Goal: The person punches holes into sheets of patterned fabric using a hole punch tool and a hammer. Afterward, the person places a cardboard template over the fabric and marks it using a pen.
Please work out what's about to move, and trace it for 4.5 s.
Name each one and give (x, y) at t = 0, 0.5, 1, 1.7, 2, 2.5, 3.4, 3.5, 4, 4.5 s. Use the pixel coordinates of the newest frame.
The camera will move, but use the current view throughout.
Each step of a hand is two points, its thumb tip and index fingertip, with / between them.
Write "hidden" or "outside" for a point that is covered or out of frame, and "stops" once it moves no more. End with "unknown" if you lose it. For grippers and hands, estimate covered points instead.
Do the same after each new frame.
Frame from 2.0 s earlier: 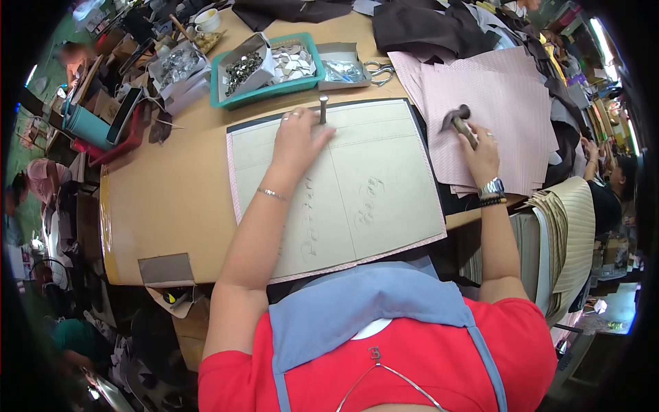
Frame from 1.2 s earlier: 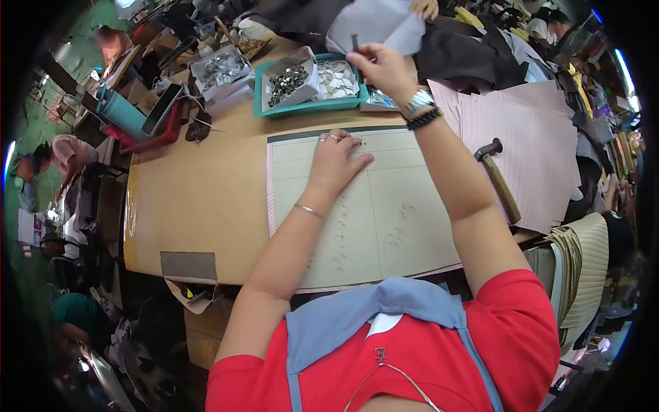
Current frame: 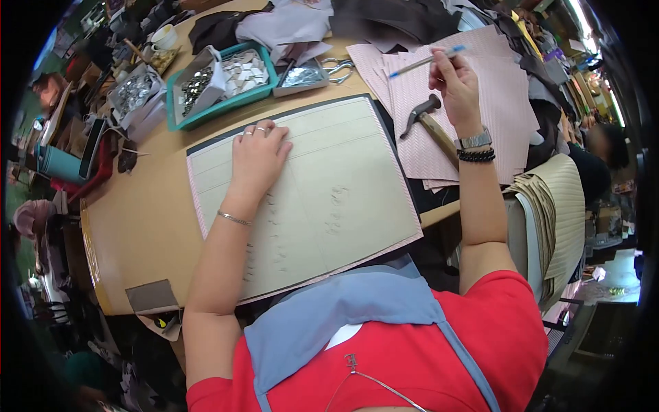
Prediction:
blue ballpoint pen: (426, 62) (401, 84) (394, 89) (396, 90) (388, 74) (195, 121) (204, 121) (216, 134) (268, 284) (269, 291)
left hand: (290, 144)/(284, 131) (372, 155)/(362, 113) (371, 159)/(360, 115) (372, 159)/(360, 116) (350, 156)/(333, 111) (250, 239)/(220, 197) (252, 238)/(220, 199) (253, 241)/(220, 199) (247, 257)/(216, 198) (225, 293)/(242, 294)
right hand: (435, 59)/(427, 53) (394, 84)/(387, 78) (380, 92)/(381, 92) (382, 92)/(382, 93) (366, 73)/(362, 69) (187, 148)/(191, 145) (188, 139)/(190, 140) (199, 152)/(200, 152) (258, 297)/(252, 295) (257, 302)/(251, 300)

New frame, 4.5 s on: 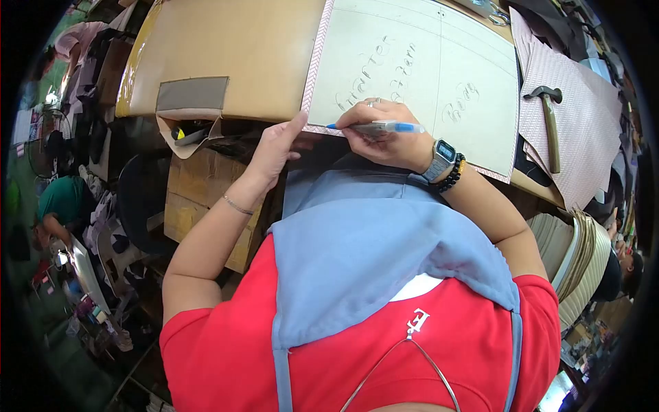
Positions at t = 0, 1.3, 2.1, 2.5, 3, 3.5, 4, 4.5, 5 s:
blue ballpoint pen: (375, 127) (528, 169) (524, 179) (523, 179) (547, 181) (511, 165) (505, 140) (523, 142) (518, 140)
cardboard template: (417, 77) (417, 77) (417, 77) (417, 77) (417, 77) (422, 75) (408, 69) (262, 49) (222, 51)
left hand: (301, 113)/(313, 130) (425, 188)/(421, 185) (481, 167)/(483, 169) (484, 168)/(486, 171) (485, 163)/(488, 155) (331, 49)/(313, 36) (317, 50)/(305, 32) (166, 81)/(166, 68) (168, 65)/(155, 59)
right hand: (348, 134)/(346, 126) (506, 162)/(504, 161) (509, 178)/(509, 177) (510, 179)/(512, 179) (532, 172)/(530, 167) (503, 156)/(513, 147) (493, 129)/(506, 119) (516, 128)/(519, 120) (508, 129)/(516, 118)

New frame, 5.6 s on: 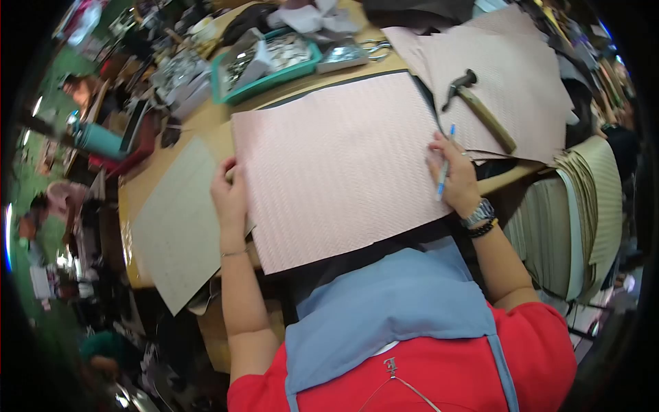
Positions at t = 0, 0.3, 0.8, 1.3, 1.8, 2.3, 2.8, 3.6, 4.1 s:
blue ballpoint pen: (446, 163) (446, 161) (449, 143) stops
pink patterned fabric sheet: (342, 168) (343, 163) (355, 164) (344, 166) (343, 167) (341, 166) (343, 168) stops
left hand: (240, 166)/(235, 158) (226, 169)/(226, 160) (240, 165)/(237, 158) (234, 165)/(234, 160) (233, 166)/(234, 160) (232, 166)/(235, 159) (234, 164)/(235, 158) (241, 165)/(236, 157) (311, 103)/(301, 94)
right hand: (431, 160)/(434, 145) (431, 161)/(436, 141) (427, 138)/(437, 130) stops

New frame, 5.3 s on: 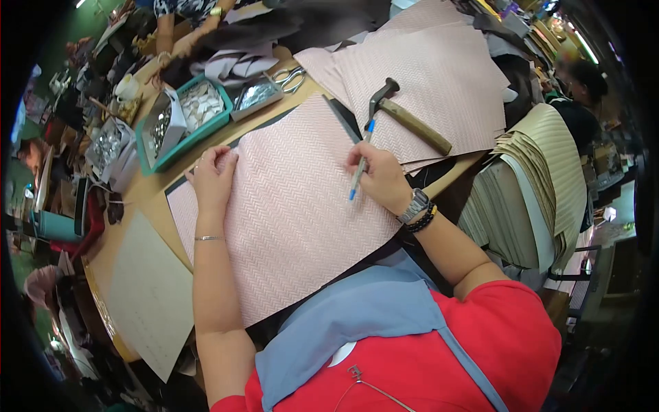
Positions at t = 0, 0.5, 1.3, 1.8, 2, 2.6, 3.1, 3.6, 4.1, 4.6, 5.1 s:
blue ballpoint pen: (361, 161) (505, 39) (289, 165) (249, 149) (212, 110) (168, 312) (152, 363) (147, 356) hidden hidden hidden
cardboard template: (150, 294) (150, 294) (150, 294) (150, 294) (150, 294) (150, 294) (150, 294) (142, 297) (147, 290) (139, 284) (124, 311)
pink patterned fabric sheet: (288, 211) (432, 83) (426, 82) stops
left hand: (233, 154)/(225, 150) (269, 203)/(257, 185) (256, 198)/(256, 194) (247, 193)/(252, 198) (234, 192)/(237, 183) (165, 311)/(159, 301) (165, 346)/(152, 336) (164, 340)/(150, 327) (151, 355)/(146, 352) (134, 360)/(130, 357) (137, 303)/(125, 296)
right hand: (351, 167)/(355, 163) (490, 34)/(499, 32) (266, 178)/(261, 181) (245, 161)/(239, 152) (209, 131)/(205, 120) (169, 308)/(141, 296) (151, 359)/(134, 351) (161, 366)/(157, 364) (182, 357)/(175, 351) (185, 355)/(184, 351) (297, 162)/(302, 143)

